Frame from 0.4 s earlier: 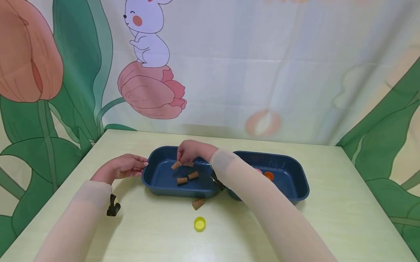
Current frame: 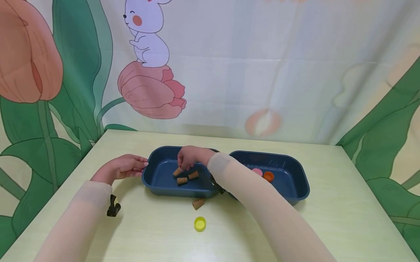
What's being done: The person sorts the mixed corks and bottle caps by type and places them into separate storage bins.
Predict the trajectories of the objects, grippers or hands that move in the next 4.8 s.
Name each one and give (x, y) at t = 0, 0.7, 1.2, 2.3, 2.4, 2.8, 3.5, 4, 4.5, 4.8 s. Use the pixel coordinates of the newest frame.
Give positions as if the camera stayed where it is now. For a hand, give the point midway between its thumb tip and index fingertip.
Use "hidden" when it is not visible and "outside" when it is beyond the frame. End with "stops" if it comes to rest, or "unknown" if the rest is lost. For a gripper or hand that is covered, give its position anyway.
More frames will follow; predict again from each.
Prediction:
right hand: (180, 164) (181, 167) (179, 166) (199, 151) (201, 155) (207, 185) (199, 212) (198, 213) (198, 213) (203, 212)

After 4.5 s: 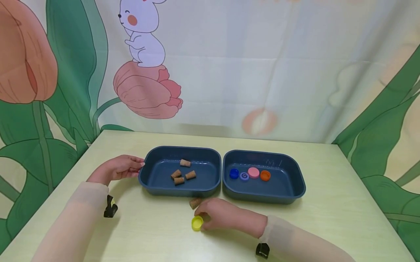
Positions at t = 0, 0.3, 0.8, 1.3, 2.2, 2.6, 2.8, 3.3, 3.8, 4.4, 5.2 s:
yellow bottle cap: (198, 223) (202, 221) (228, 217) (260, 212) (284, 190) (287, 176) (289, 164) (281, 156) (276, 162) (276, 172) (276, 177)
right hand: (196, 212) (200, 210) (222, 209) (250, 205) (271, 186) (276, 173) (277, 163) (271, 154) (267, 159) (265, 167) (264, 169)

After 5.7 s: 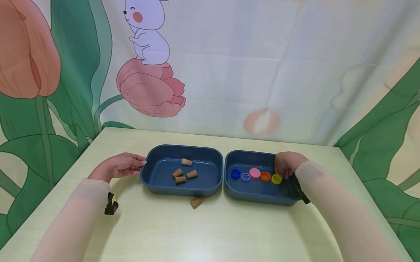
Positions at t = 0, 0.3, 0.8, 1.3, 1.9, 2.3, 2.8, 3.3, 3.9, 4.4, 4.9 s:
brown cork: (196, 202) (196, 202) (196, 202) (196, 202) (196, 202) (196, 202) (196, 202) (195, 204) (197, 208) (198, 211) (207, 208)
right hand: (267, 171) (268, 167) (263, 150) (254, 158) (222, 197) (207, 200) (198, 195) (197, 195) (198, 199) (200, 202) (206, 200)

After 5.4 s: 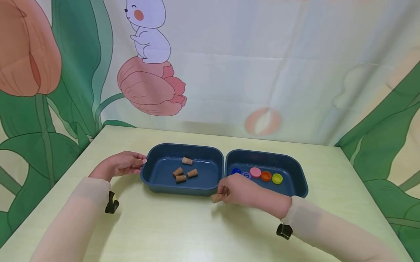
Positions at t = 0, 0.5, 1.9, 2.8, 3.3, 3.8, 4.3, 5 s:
brown cork: (217, 197) (225, 183) (210, 139) (187, 145) (187, 154) (189, 165) (190, 168) (190, 169)
right hand: (216, 191) (224, 178) (210, 138) (189, 144) (188, 151) (190, 160) stops

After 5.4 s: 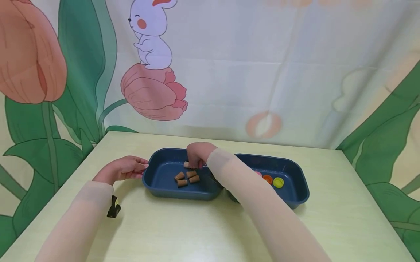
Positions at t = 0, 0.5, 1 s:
right hand: (191, 164) (196, 153) (231, 171)

